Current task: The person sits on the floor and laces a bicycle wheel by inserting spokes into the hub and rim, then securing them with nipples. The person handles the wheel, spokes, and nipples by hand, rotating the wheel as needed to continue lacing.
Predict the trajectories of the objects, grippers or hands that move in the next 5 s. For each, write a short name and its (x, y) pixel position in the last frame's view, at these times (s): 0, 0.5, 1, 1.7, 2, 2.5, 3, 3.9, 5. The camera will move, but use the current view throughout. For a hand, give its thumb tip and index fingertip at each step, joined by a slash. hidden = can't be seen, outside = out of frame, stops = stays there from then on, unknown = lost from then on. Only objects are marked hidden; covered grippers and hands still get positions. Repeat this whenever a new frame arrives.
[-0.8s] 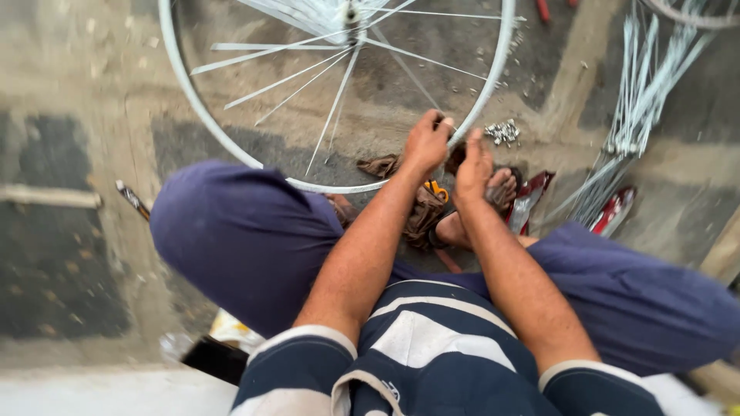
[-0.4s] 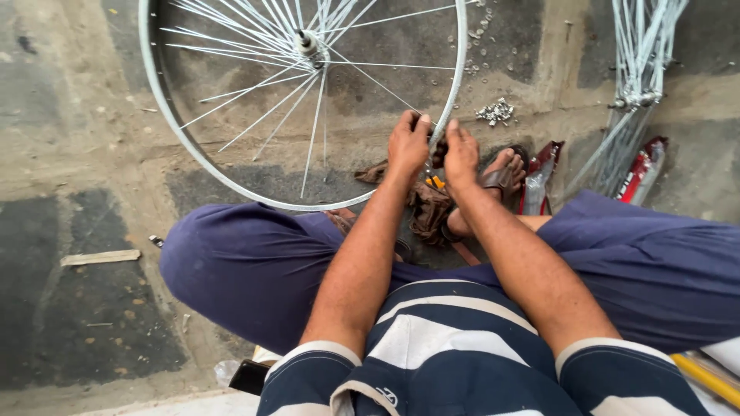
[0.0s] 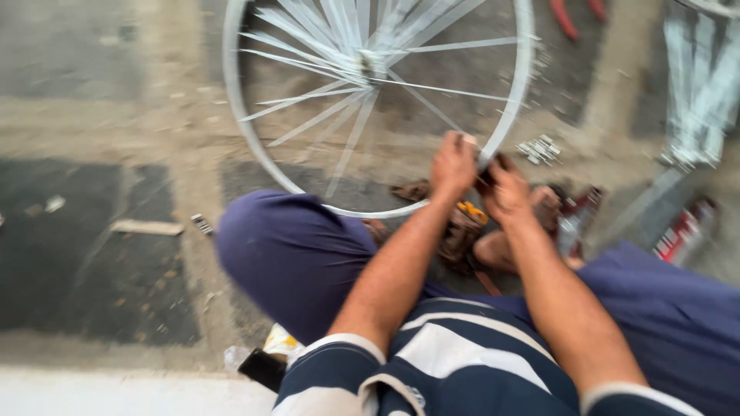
silver bicycle wheel with hub and loose spokes: (372, 67) (380, 61) (374, 69) (379, 81) (381, 75) (377, 78) (379, 70) (384, 78) (384, 85)
left hand: (470, 136)/(464, 138) (399, 115)/(362, 101) (373, 118)/(364, 111) (420, 91)/(390, 61) (413, 121)/(405, 115) (402, 116)/(397, 120) (347, 76)/(347, 69) (452, 150)/(449, 156) (489, 158)/(487, 167)
right hand: (492, 159)/(487, 147) (489, 158)/(484, 153) (496, 162)/(486, 155) (509, 155)/(503, 146) (524, 127)/(514, 122) (504, 130)/(515, 127) (501, 131)/(506, 129) (499, 131)/(502, 129) (527, 102)/(531, 99)

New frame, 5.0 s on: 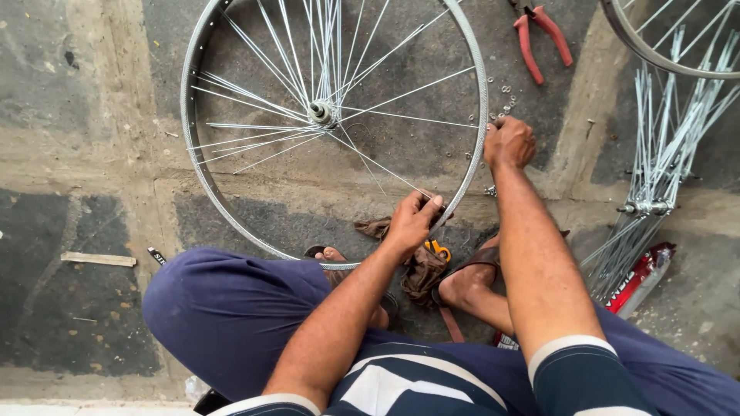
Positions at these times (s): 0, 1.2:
right hand: (489, 128)/(495, 124) (494, 191)/(494, 193)

